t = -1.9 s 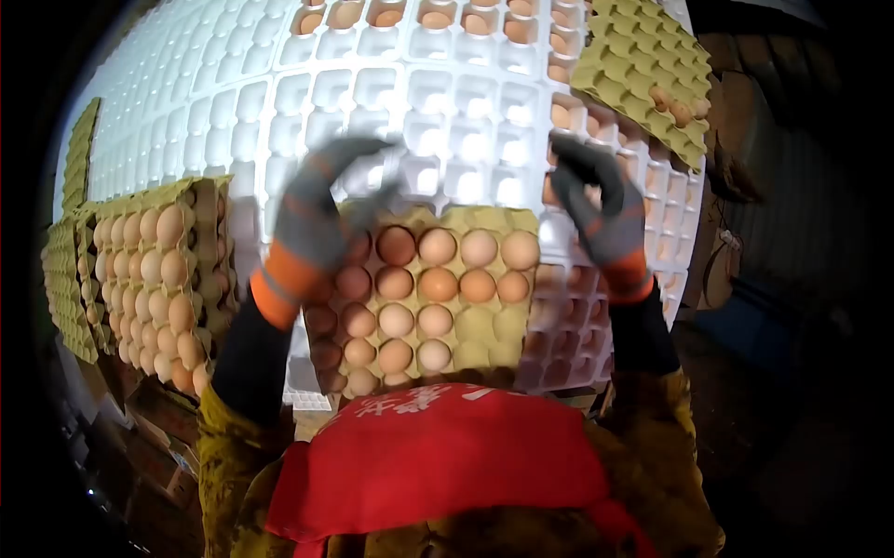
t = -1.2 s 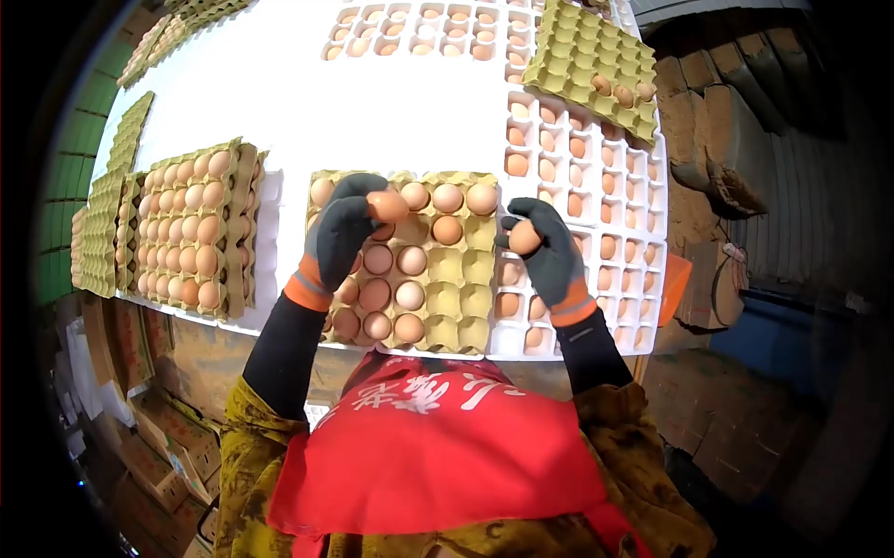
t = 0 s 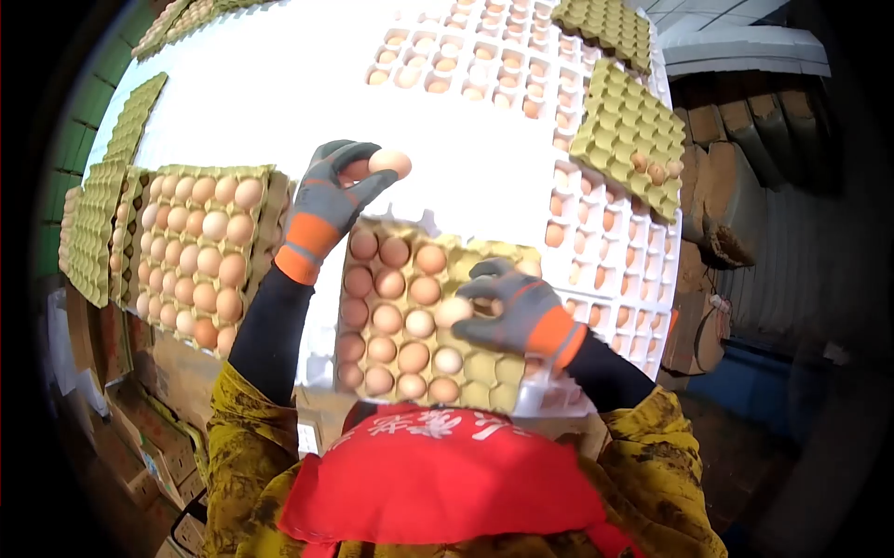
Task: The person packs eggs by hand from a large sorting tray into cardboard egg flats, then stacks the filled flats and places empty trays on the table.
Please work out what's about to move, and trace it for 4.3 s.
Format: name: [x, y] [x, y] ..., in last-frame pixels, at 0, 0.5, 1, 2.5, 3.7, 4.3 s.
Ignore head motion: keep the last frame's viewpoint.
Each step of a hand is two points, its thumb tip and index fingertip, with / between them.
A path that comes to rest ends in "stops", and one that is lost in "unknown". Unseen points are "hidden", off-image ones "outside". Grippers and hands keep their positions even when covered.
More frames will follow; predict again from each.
handful of brown eggs: [377, 166] [408, 87] [399, 99] hidden hidden hidden
handful of brown eggs: [461, 310] [497, 107] [495, 120] hidden hidden hidden
handful of brown eggs: hidden hidden hidden [368, 367] [417, 147] [394, 135]
handful of brown eggs: hidden hidden hidden [497, 372] [501, 162] [494, 158]
left hand: [387, 178]/[375, 152] [422, 102]/[414, 86] [383, 85]/[389, 70] [391, 385]/[388, 360] [431, 171]/[421, 134] [382, 119]/[388, 95]
right hand: [466, 329]/[465, 290] [485, 102]/[488, 89] [518, 122]/[516, 105] [473, 394]/[476, 361] [484, 169]/[504, 149] [518, 152]/[509, 129]

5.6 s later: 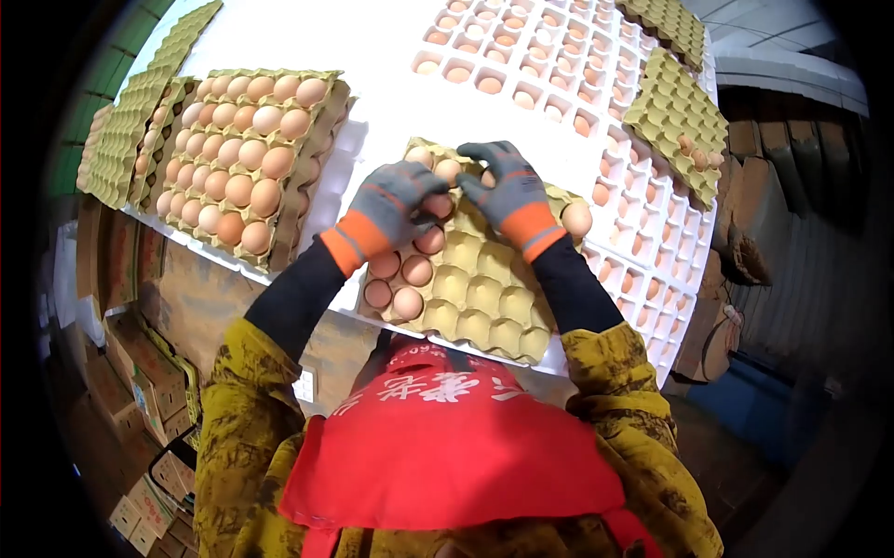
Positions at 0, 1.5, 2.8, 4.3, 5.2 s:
large pale brown egg: [576, 219] [576, 219] [576, 219] [576, 219] [618, 226]
handful of brown eggs: [434, 204] [449, 98] [460, 105] [460, 105] hidden
handful of brown eggs: [486, 177] [587, 136] [545, 136] [545, 136] hidden
handful of brown eggs: hidden hidden [356, 320] [464, 125] [472, 126]
handful of brown eggs: hidden hidden [414, 277] [545, 144] [563, 167]
left hand: [427, 211]/[443, 190] [448, 81]/[460, 65] [371, 304]/[370, 287] [458, 121]/[462, 109] [451, 230]/[467, 197]
right hand: [461, 178]/[466, 153] [576, 128]/[570, 109] [427, 278]/[420, 260] [556, 149]/[544, 142] [630, 241]/[618, 220]

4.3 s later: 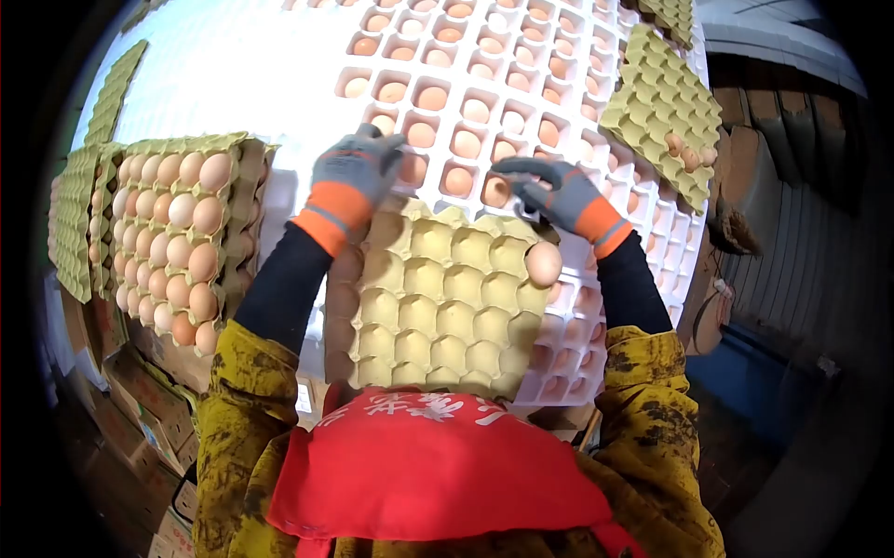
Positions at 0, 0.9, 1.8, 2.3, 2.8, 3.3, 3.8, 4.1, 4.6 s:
cardboard egg flat: [447, 300] [445, 303] [480, 356] [453, 403] [476, 390] [496, 355] [413, 274] [58, 292] [81, 219]
large pale brown egg: [542, 264] [592, 271] [487, 360] hidden hidden hidden hidden hidden hidden
handful of brown eggs: [398, 167] [397, 192] hidden hidden hidden hidden hidden hidden hidden
handful of brown eggs: [496, 190] [520, 219] hidden hidden hidden hidden hidden hidden hidden
left hand: [393, 160]/[397, 142] [394, 314]/[404, 280] [470, 345]/[499, 320] [474, 356]/[497, 327] [493, 340]/[516, 314] [490, 368]/[508, 345] [245, 476]/[142, 428] [66, 358]/[61, 336] [82, 265]/[78, 276]
right hand: [513, 185]/[499, 175] [604, 299]/[591, 266] [491, 370]/[496, 363] [517, 264]/[520, 255] [508, 302]/[514, 291] [570, 420]/[596, 393] [508, 423]/[534, 375] [69, 266]/[65, 215] [84, 144]/[91, 131]

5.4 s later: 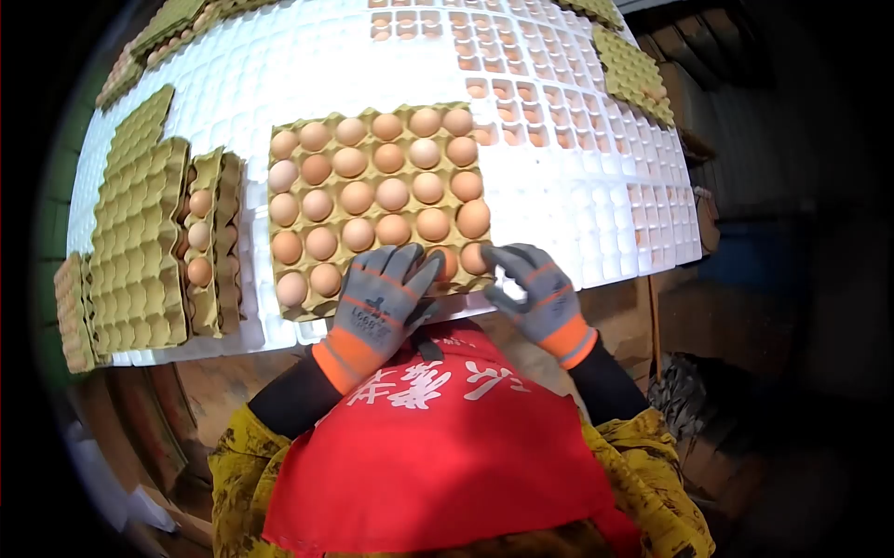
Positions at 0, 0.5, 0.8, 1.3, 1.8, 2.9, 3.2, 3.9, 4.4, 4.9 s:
handful of brown eggs: [419, 266] [398, 243] [438, 224] [419, 191] [453, 183] [531, 136] hidden hidden hidden hidden
handful of brown eggs: [476, 258] [545, 233] [495, 221] [470, 185] [545, 213] [633, 148] hidden hidden hidden hidden
handful of brown eggs: hidden hidden hidden hidden hidden hidden hidden [369, 147] [385, 145] [333, 116]
handful of brown eggs: hidden hidden hidden hidden hidden hidden hidden [497, 131] [433, 123] [423, 122]
left hand: [429, 304]/[437, 260] [418, 232]/[417, 217] [448, 234]/[442, 208] [414, 193]/[411, 162] [457, 200]/[457, 167] [532, 153]/[538, 129] [589, 176]/[594, 148] [385, 143]/[382, 120] [388, 160]/[387, 152] [363, 120]/[352, 92]
right hand: [494, 287]/[487, 250] [531, 231]/[521, 210] [480, 236]/[494, 204] [475, 216]/[474, 171] [546, 226]/[542, 200] [625, 162]/[626, 146] [620, 163]/[621, 146] [530, 124]/[510, 103] [457, 134]/[447, 107] [433, 136]/[436, 102]

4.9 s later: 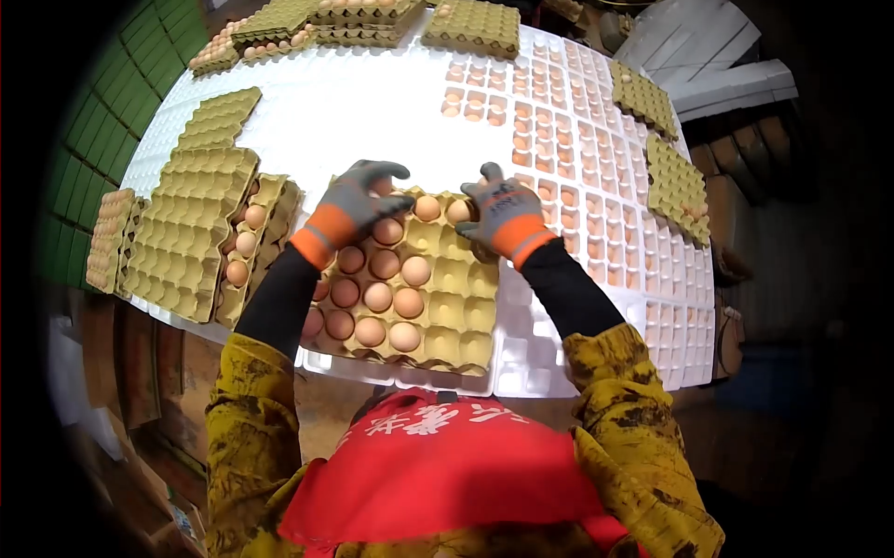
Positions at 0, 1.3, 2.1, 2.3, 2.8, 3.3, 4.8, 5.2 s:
handful of brown eggs: [383, 187] [535, 294] [541, 296] [541, 296] hidden hidden hidden hidden
handful of brown eggs: [462, 211] [612, 305] [609, 302] [609, 302] hidden hidden hidden hidden
handful of brown eggs: hidden hidden [353, 330] [360, 332] [307, 323] [347, 295] [601, 327] [593, 329]
handful of brown eggs: hidden hidden hidden hidden hidden [422, 298] [623, 333] [668, 357]
left hand: [404, 201]/[403, 172] [535, 291]/[541, 277] [362, 359]/[376, 327] [371, 353]/[379, 329] [303, 308]/[310, 288] [342, 287]/[353, 269] [596, 342]/[601, 317] [558, 318]/[557, 290]
right hand: [463, 229]/[474, 197] [636, 302]/[638, 287] [624, 299]/[640, 295] [623, 297]/[627, 298] [466, 340]/[474, 311] [412, 308]/[421, 273] [623, 340]/[632, 323] [678, 355]/[670, 338]

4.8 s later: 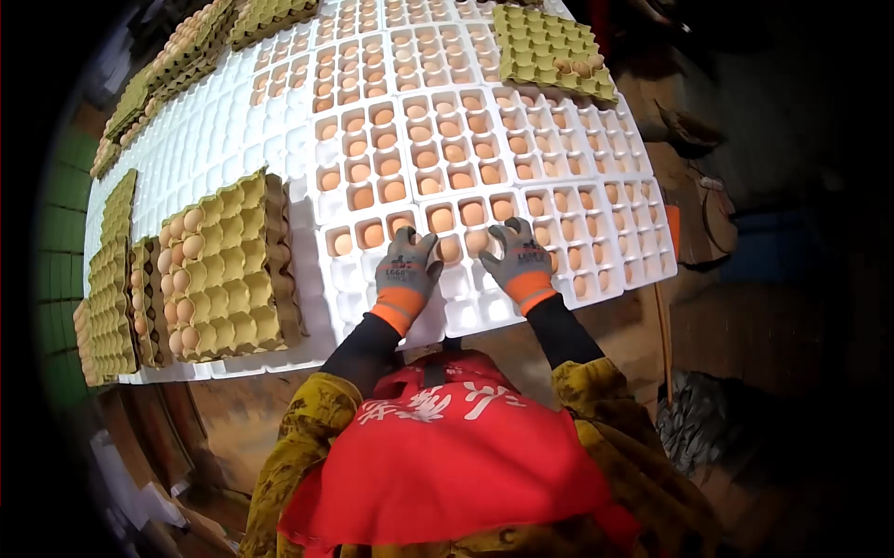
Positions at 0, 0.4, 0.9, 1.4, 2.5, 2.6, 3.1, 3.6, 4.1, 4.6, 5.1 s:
handful of brown eggs: [485, 244] [558, 261] [545, 263] hidden hidden hidden hidden hidden hidden hidden hidden
handful of brown eggs: hidden hidden [181, 340] [173, 347] [183, 308] [168, 307] [172, 305] [178, 302] [397, 297] stops
handful of brown eggs: hidden hidden [192, 234] [192, 234] [182, 206] [184, 200] [178, 212] [174, 223] [487, 295] [481, 278] hidden
left hand: [439, 268]/[434, 236] [363, 258]/[343, 229] [400, 265]/[392, 236] [169, 350]/[147, 330] [175, 324]/[166, 303] [150, 324]/[152, 294] [188, 290]/[185, 264] [171, 323]/[170, 300] [402, 317]/[391, 288] [375, 296]/[356, 263] [257, 333]/[239, 298]
right hand: [486, 253]/[495, 228] [571, 254]/[556, 232] [542, 288]/[536, 271] [371, 265]/[366, 246] [170, 209]/[179, 190] [173, 186]/[185, 161] [175, 252]/[176, 226] [162, 229]/[177, 200] [471, 301]/[486, 280] [510, 266]/[508, 244] [400, 231]/[394, 206]

